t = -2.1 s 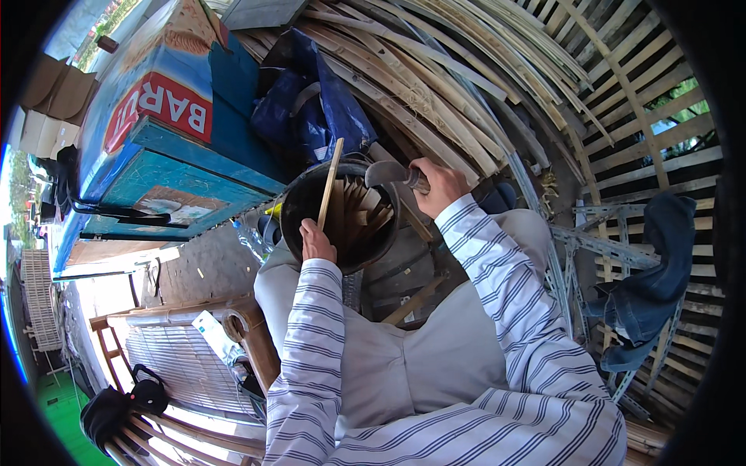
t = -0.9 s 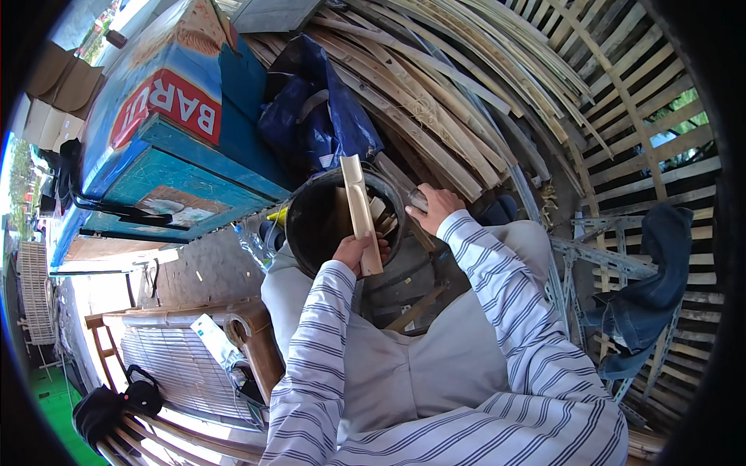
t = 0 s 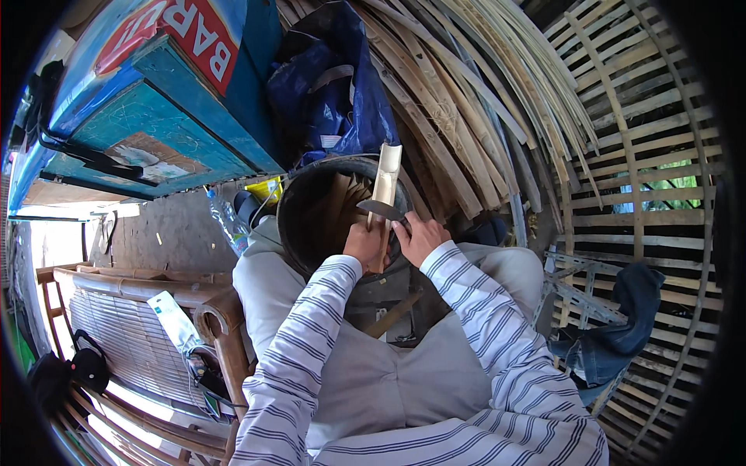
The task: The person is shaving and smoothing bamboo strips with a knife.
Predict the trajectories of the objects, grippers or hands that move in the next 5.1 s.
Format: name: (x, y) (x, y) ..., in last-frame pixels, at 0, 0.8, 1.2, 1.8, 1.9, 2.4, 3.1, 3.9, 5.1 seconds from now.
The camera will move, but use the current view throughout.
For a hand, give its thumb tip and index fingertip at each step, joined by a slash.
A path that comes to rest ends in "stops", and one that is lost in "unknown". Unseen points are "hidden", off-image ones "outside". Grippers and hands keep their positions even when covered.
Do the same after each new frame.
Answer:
short split bamboo piece: (382, 204) (389, 214) (385, 216) (382, 218) (384, 218) (384, 222) (383, 223) (387, 223) (383, 216)
curved knife with wooden handle: (397, 216) (414, 194) (404, 213) (404, 210) (410, 202) (403, 209) (400, 218) (400, 214) (409, 205)
left hand: (379, 217)/(384, 234) (386, 223)/(389, 244) (384, 224)/(386, 245) (380, 226)/(383, 248) (381, 226)/(383, 249) (381, 230)/(381, 249) (380, 231)/(379, 251) (381, 234)/(379, 256) (375, 229)/(375, 251)
right hand: (394, 224)/(408, 222) (412, 203)/(424, 203) (408, 213)/(419, 210) (406, 215)/(418, 213) (410, 210)/(422, 210) (403, 218)/(415, 214) (407, 216)/(417, 215) (399, 220)/(410, 221) (406, 220)/(418, 218)

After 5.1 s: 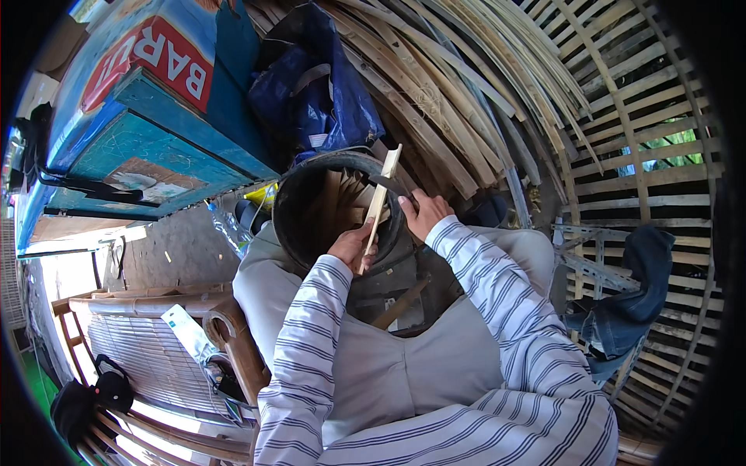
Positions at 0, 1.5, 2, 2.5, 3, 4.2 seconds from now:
short split bamboo piece: (377, 205) (370, 211) (374, 211) (360, 193) (344, 162) (367, 128)
curved knife with wooden handle: (401, 192) (389, 208) (400, 191) (421, 165) (428, 153) (394, 155)
left hand: (370, 220)/(373, 241) (369, 219)/(372, 240) (381, 221)/(378, 235) (361, 243)/(349, 222) (321, 168)/(321, 158) (349, 125)/(357, 99)
right hand: (400, 207)/(413, 204) (392, 215)/(406, 211) (401, 202)/(407, 208) (415, 188)/(418, 178) (422, 170)/(422, 161) (391, 165)/(402, 157)

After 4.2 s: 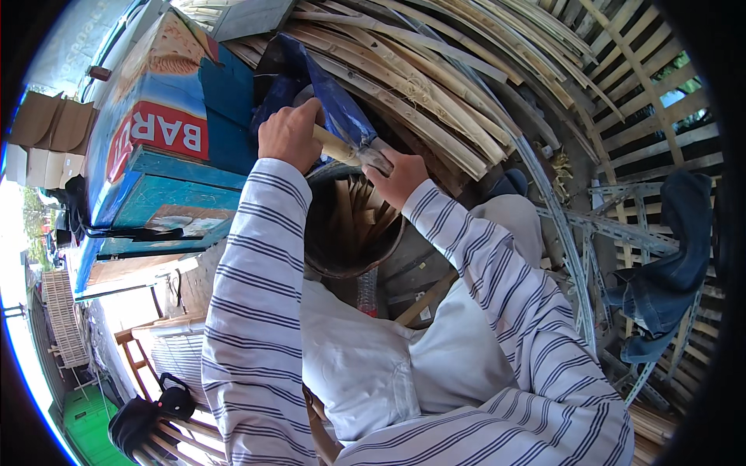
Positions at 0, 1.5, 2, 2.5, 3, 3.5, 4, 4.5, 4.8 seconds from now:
curved knife with wooden handle: (369, 157) (358, 136) (371, 170) (375, 165) (358, 146) (359, 153) (356, 146) (368, 153) (376, 164)
left hand: (312, 144)/(312, 120) (313, 142)/(312, 127) (314, 137)/(317, 124) (308, 142)/(313, 131) (306, 149)/(305, 134) stops
right hand: (367, 168)/(380, 157) (366, 163)/(377, 155) (378, 181)/(392, 174) (377, 177)/(390, 172) (365, 171)/(377, 162) (363, 176)/(375, 166) (367, 173)/(381, 163) (375, 178)/(391, 166) (377, 180)/(392, 171)

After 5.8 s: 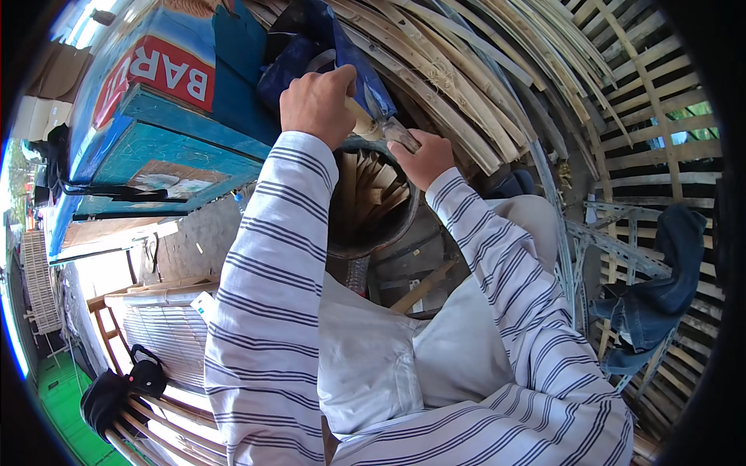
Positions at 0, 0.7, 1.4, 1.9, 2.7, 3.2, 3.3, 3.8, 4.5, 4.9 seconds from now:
short split bamboo piece: (356, 113) (361, 111) (361, 112) (351, 110) (367, 125) (350, 168) (359, 178) (387, 179) (388, 181) (352, 161)
curved knife with wooden handle: (388, 125) (396, 135) (398, 145) (403, 126) (413, 122) (420, 123) (426, 130) (435, 163) (405, 158) (407, 206)
left hand: (339, 103)/(346, 93) (347, 103)/(349, 88) (349, 110)/(350, 89) (331, 112)/(332, 79) (350, 112)/(336, 109) (328, 203)/(316, 199) (348, 218)/(342, 209) (400, 222)/(395, 225) (390, 202)/(401, 207) (364, 181)/(370, 185)
right hand: (396, 146)/(407, 141) (396, 153)/(416, 137) (401, 157)/(413, 156) (406, 141)/(419, 142) (418, 137)/(426, 141) (421, 140)/(412, 145) (426, 151)/(417, 151) (433, 167)/(449, 154) (396, 178)/(413, 189) (408, 215)/(419, 221)

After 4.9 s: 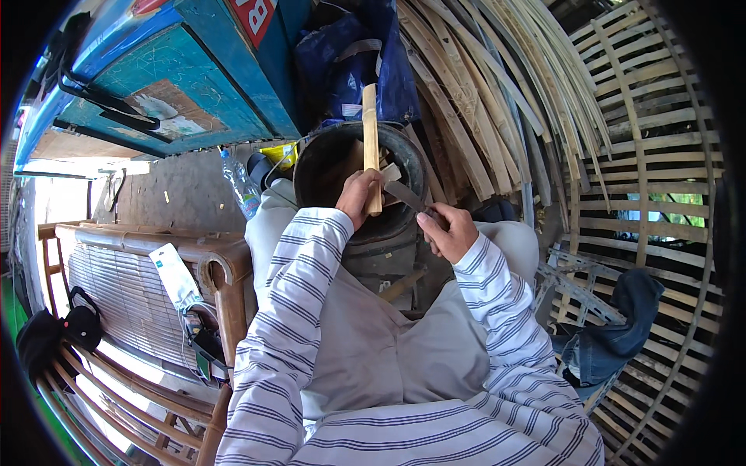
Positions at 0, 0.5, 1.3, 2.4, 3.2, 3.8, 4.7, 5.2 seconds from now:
short split bamboo piece: (372, 149) (359, 138) (357, 135) (358, 143) (357, 144) (359, 148) (361, 145) (389, 146)
curved knife with wooden handle: (420, 206) (414, 223) hidden (420, 220) (421, 219) (430, 205) (432, 201) (431, 195)
left hand: (379, 172)/(381, 177) (349, 152)/(371, 162) (349, 152)/(363, 157) (351, 155)/(363, 162) (350, 154)/(363, 161) (350, 154)/(371, 166) (355, 154)/(374, 165) (388, 166)/(390, 182)
right hand: (421, 214)/(425, 223) (414, 233)/(425, 228) unknown

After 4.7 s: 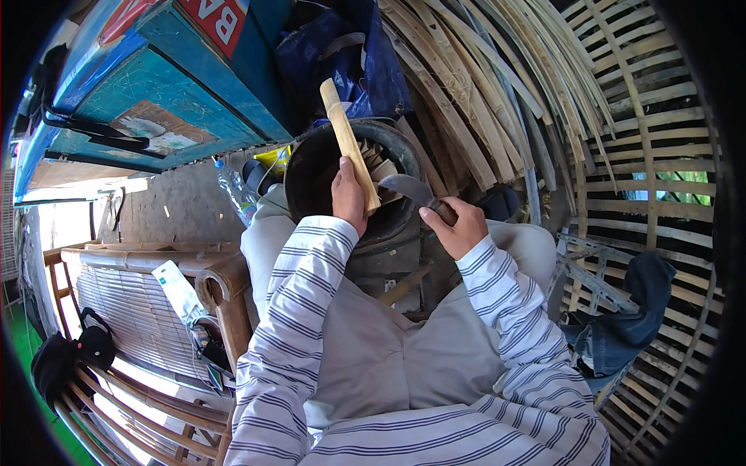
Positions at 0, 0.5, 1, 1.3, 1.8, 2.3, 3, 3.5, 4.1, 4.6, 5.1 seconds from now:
short split bamboo piece: (349, 146) (377, 144) (393, 153) (395, 155) (401, 159) (352, 140) (359, 136) (369, 138) (396, 154) (382, 154) (387, 165)
curved knife with wooden handle: (427, 198) (425, 192) (425, 199) (427, 199) (433, 193) (431, 216) (424, 225) (428, 211) (431, 192) (442, 188) (435, 181)
left hand: (342, 156)/(364, 165) (378, 166)/(382, 181) (390, 171)/(393, 187) (393, 171)/(394, 186) (398, 173)/(395, 189) (345, 151)/(364, 157) (349, 152)/(368, 153) (357, 154)/(374, 155) (381, 169)/(398, 171) (370, 163)/(389, 179) (387, 188)/(397, 187)
right hand: (421, 212)/(439, 206) (403, 214)/(414, 204) (411, 226)/(418, 208) (413, 225)/(417, 209) (419, 218)/(428, 205) (427, 225)/(440, 227) (419, 234)/(434, 225) (424, 220)/(440, 218) (428, 199)/(445, 205) (442, 175)/(434, 199) (433, 181)/(436, 194)

